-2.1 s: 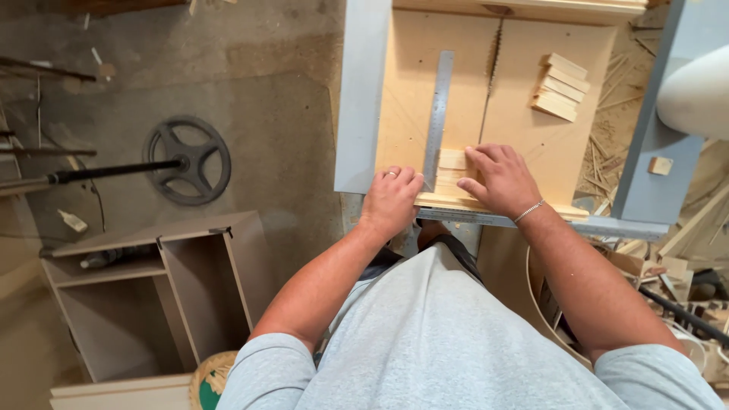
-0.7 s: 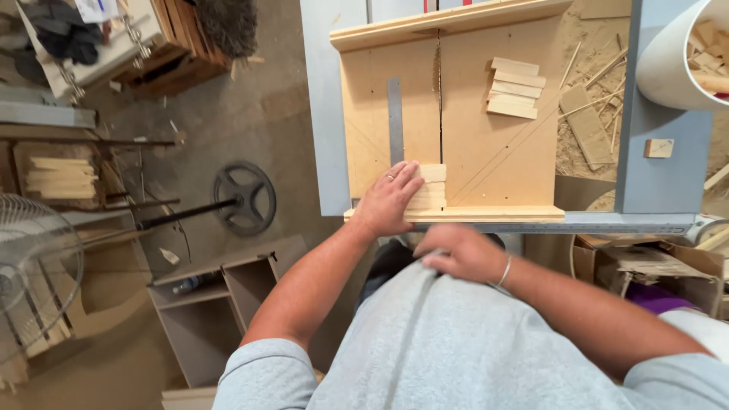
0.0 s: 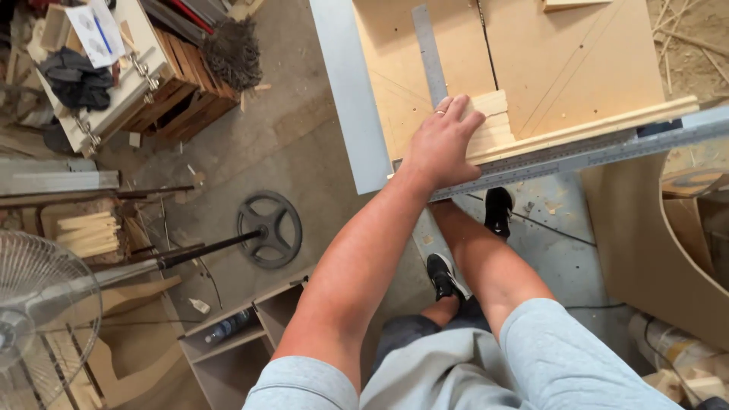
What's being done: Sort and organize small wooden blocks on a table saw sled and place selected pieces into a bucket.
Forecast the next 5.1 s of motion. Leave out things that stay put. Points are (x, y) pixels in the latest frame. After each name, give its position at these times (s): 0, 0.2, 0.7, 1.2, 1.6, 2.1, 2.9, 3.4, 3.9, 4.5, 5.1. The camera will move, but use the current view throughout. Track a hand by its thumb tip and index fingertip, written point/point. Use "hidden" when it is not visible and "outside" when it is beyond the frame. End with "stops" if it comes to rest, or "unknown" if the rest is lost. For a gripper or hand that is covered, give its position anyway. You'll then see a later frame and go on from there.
wooden crosscut sled: (501, 48) (501, 48) (501, 48) (501, 27) (483, 1) outside outside (493, 26) (488, 31) stops
stack of small wooden blocks: (484, 123) (485, 123) (485, 124) (491, 117) (485, 84) (465, 22) (463, 31) (484, 116) (475, 119) (579, 83) (580, 75)
stack of small wooden blocks: (573, 3) (573, 3) (573, 3) (573, 3) (573, 3) (573, 3) (573, 3) (573, 3) (573, 3) (573, 3) outside
metal try square: (434, 71) (434, 71) (434, 71) (435, 67) (430, 40) outside outside (436, 66) (431, 72) stops
left hand: (474, 171)/(479, 124) (474, 171)/(481, 120) (474, 172)/(479, 116) (480, 167)/(484, 113) (474, 138)/(478, 77) (454, 79)/(455, 26) (455, 82)/(456, 29) (487, 165)/(477, 106) (439, 177)/(428, 159) (438, 178)/(425, 159) (444, 173)/(424, 142)
right hand: (412, 246)/(419, 236) (417, 238)/(425, 227) (417, 223)/(429, 211) (553, 171)/(568, 127) (576, 105)/(602, 82) (558, 35)/(584, 9) (567, 40)/(580, 22) (540, 133)/(549, 108) (465, 147)/(464, 139) (559, 109)/(553, 93) (566, 27)/outside

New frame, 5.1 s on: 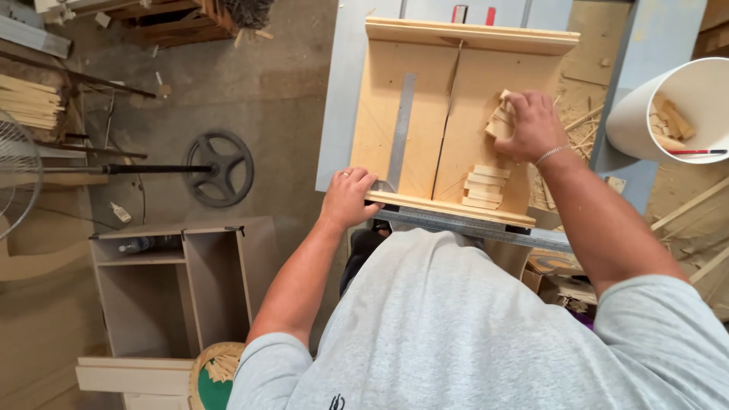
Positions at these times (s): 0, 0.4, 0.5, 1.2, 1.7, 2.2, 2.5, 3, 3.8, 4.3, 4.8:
stack of small wooden blocks: (505, 118) (420, 176) (419, 178) (422, 178) (419, 177) (418, 175) (419, 181) (419, 182) (421, 177) stops
left hand: (380, 206)/(375, 180) (381, 207)/(374, 183) (380, 207)/(373, 183) (397, 169)/(393, 165) (398, 169)/(395, 160) (405, 165)/(410, 153) (409, 172)/(411, 164) (408, 172)/(410, 165) (388, 183)/(377, 178) (382, 205)/(378, 183) (381, 203)/(378, 183)
right hand: (494, 147)/(506, 104) (423, 190)/(418, 159) (420, 187)/(418, 164) (423, 175)/(430, 170) (420, 172)/(427, 172) (411, 192)/(414, 190) (410, 193)/(417, 191) (413, 197)/(417, 192) (427, 169)/(421, 160) (424, 179)/(424, 157) (427, 173)/(427, 158)

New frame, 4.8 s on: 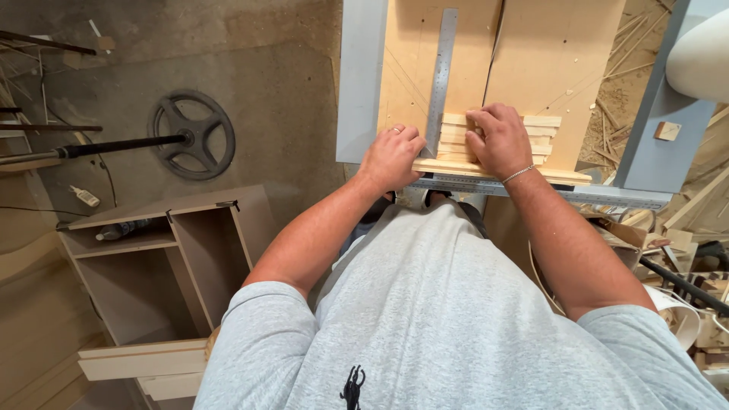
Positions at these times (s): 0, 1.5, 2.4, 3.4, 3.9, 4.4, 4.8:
left hand: (420, 174)/(417, 151) (419, 172)/(416, 153) (417, 171)/(414, 152) (415, 172)/(414, 153) (414, 174)/(414, 153) (434, 179)/(458, 132) (433, 177)/(457, 131)
right hand: (469, 134)/(468, 116) (469, 152)/(469, 122) (468, 153)/(470, 129) (456, 140)/(461, 120) (460, 185)/(460, 126) (459, 183)/(459, 127) (482, 185)/(498, 144)

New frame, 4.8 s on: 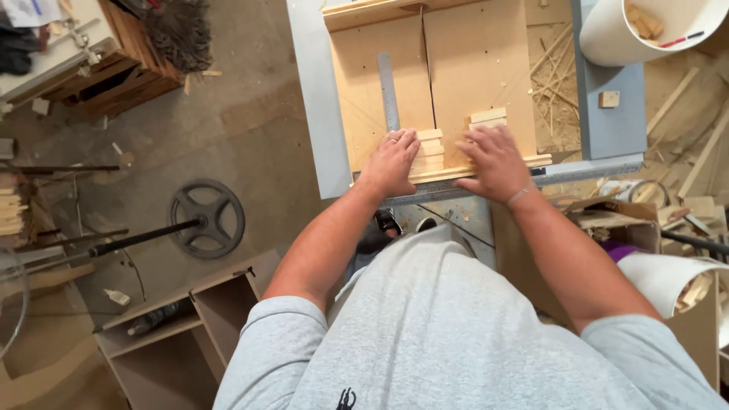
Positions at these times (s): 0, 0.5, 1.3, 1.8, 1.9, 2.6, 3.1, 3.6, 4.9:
wooden crosscut sled: (435, 93) (438, 85) outside (423, 12) (427, 42) (432, 80) stops
stack of small wooden blocks: (426, 151) (425, 145) (412, 62) (414, 81) (417, 106) (419, 146) stops
metal try square: (390, 107) (395, 99) (380, 13) (379, 29) (383, 57) (386, 98) stops
left hand: (411, 191)/(419, 145) (412, 181)/(423, 135) (400, 99)/(409, 55) (402, 119)/(410, 73) (406, 144)/(416, 95) (403, 211)/(396, 205) (403, 228)/(398, 210) (393, 206)/(392, 198) (429, 111)/(429, 101)
right hand: (457, 186)/(457, 145) (497, 164)/(520, 153) (482, 85)/(502, 64) (492, 102)/(504, 87) (494, 128)/(508, 113) (494, 159)/(503, 146) (487, 168)/(502, 150) (496, 147)/(503, 136) (480, 129)/(476, 100)

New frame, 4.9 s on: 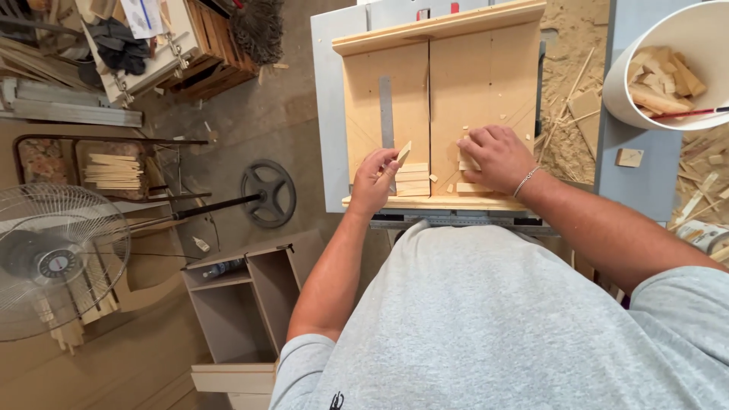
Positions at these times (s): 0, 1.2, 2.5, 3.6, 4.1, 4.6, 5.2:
stack of small wooden blocks: (474, 166) (454, 157) (461, 159) (489, 133) (505, 104) (498, 106) (498, 121)
left hand: (398, 161)/(401, 152) (398, 164)/(396, 151) (399, 152)/(401, 147) (417, 191)/(412, 167) (425, 189)/(411, 166) (399, 188)/(407, 183) (398, 190)/(410, 186)
right hand: (466, 174)/(462, 146) (461, 177)/(455, 163) (463, 182)/(454, 144) (517, 112)/(490, 108) (561, 75)/(517, 88) (550, 79)/(511, 88) (537, 94)/(504, 108)

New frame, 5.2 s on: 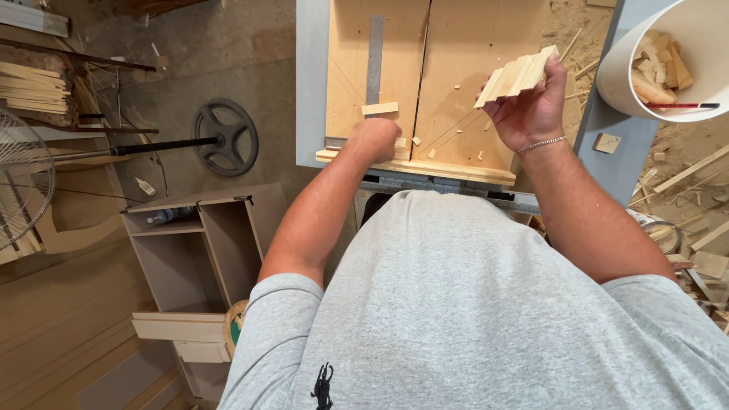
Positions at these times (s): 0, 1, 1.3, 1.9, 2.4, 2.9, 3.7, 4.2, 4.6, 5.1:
stack of small wooden blocks: (516, 77) (421, 135) (342, 181) (255, 318) (240, 321) (253, 331) (255, 323) (255, 323) hidden hidden
stack of small wooden blocks: (395, 146) (342, 196) (269, 267) (259, 358) (254, 378) (265, 372) (238, 333) (233, 335) hidden hidden
left hand: (380, 147)/(392, 144) (350, 196)/(348, 193) (286, 263)/(276, 259) (246, 355)/(257, 347) (244, 373)/(253, 369) (262, 368)/(269, 369) (244, 333)/(240, 332) (247, 337)/(240, 338) (298, 298)/(299, 297) (274, 303)/(275, 297)
right hand: (552, 56)/(512, 68) (428, 118)/(399, 132) (325, 179)/(312, 190) (219, 339)/(233, 339) (220, 342)/(226, 334) (255, 343)/(242, 345) (278, 313)/(274, 310) (290, 303)/(288, 292) (260, 233)/(252, 230) unknown

